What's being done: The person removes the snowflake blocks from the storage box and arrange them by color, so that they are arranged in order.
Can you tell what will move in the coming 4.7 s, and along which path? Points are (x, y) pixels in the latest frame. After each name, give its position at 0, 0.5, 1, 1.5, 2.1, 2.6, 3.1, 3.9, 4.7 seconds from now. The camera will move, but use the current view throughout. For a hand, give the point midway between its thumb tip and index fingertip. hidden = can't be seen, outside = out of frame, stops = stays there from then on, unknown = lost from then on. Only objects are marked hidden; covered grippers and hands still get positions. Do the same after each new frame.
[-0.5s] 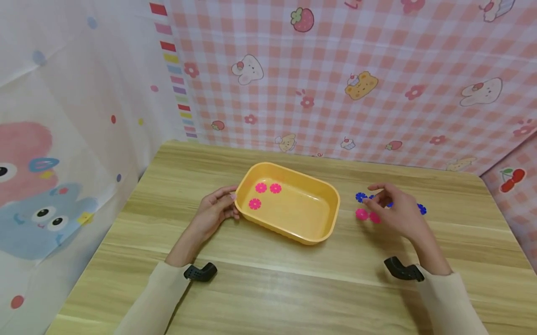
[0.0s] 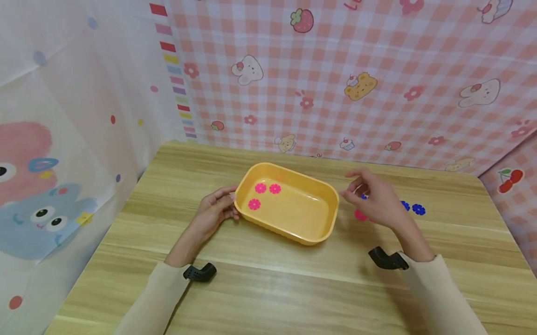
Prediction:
pink snowflake block: (275, 189) (275, 189) (275, 189) (275, 189) (275, 189) (274, 198) (276, 200) (296, 197) (334, 198)
right hand: (338, 184) (315, 181) (293, 181) (280, 187) (277, 192) (275, 197) (278, 198) (297, 196) (335, 196)

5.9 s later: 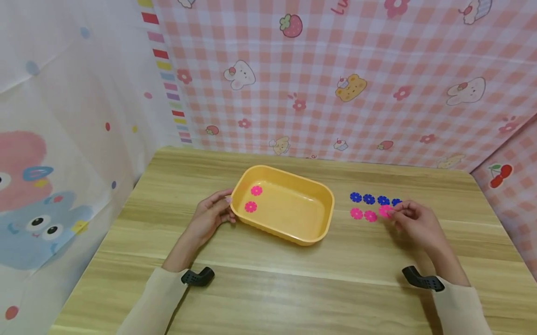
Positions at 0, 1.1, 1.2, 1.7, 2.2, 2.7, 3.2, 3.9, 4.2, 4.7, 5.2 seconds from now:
right hand: (384, 209) (384, 217) (385, 216) (380, 204) (359, 194) (339, 187) (320, 186) (289, 185) (277, 185) (264, 191) (256, 200)

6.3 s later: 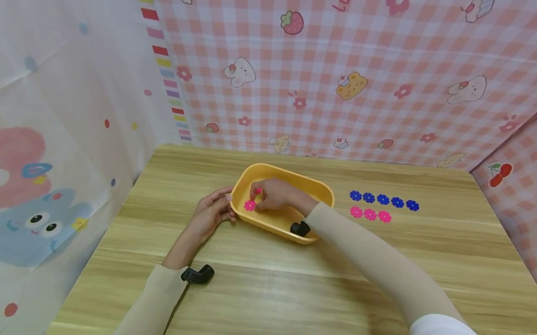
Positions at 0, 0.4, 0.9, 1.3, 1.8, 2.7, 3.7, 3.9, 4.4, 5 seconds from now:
pink snowflake block: (249, 206) (250, 205) (259, 207) (267, 202) (279, 201) (318, 198) (383, 207) (393, 211) (403, 217) (400, 218)
right hand: (253, 203) (252, 203) (260, 205) (269, 201) (281, 199) (319, 197) (380, 206) (389, 209) (399, 214) (396, 215)

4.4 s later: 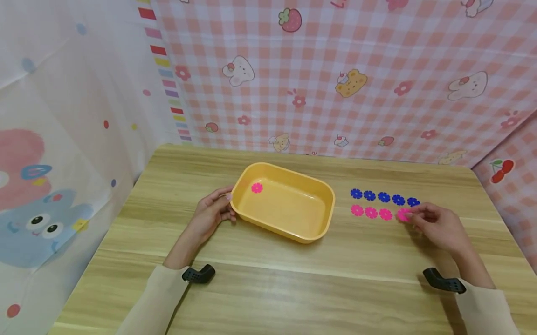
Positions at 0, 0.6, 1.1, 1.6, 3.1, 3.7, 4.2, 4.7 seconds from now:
right hand: (400, 211) (397, 213) (400, 209) (385, 200) (322, 169) (298, 173) (284, 175) (268, 182)

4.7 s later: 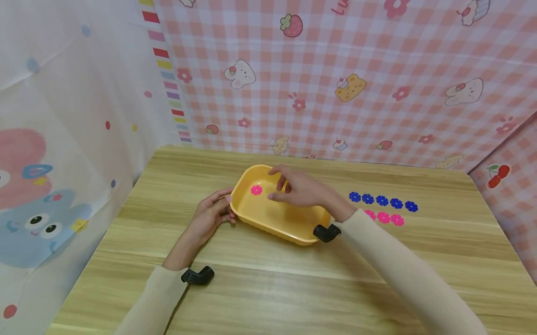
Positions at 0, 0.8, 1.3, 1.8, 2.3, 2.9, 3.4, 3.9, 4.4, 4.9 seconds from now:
pink snowflake block: (256, 190) (256, 190) (257, 193) (260, 195) (267, 194) (278, 191) (294, 201) (316, 203) (343, 210) (361, 225)
right hand: (267, 184) (257, 188) (257, 192) (262, 194) (271, 193) (280, 188) (296, 197) (318, 201) (342, 207) (359, 221)

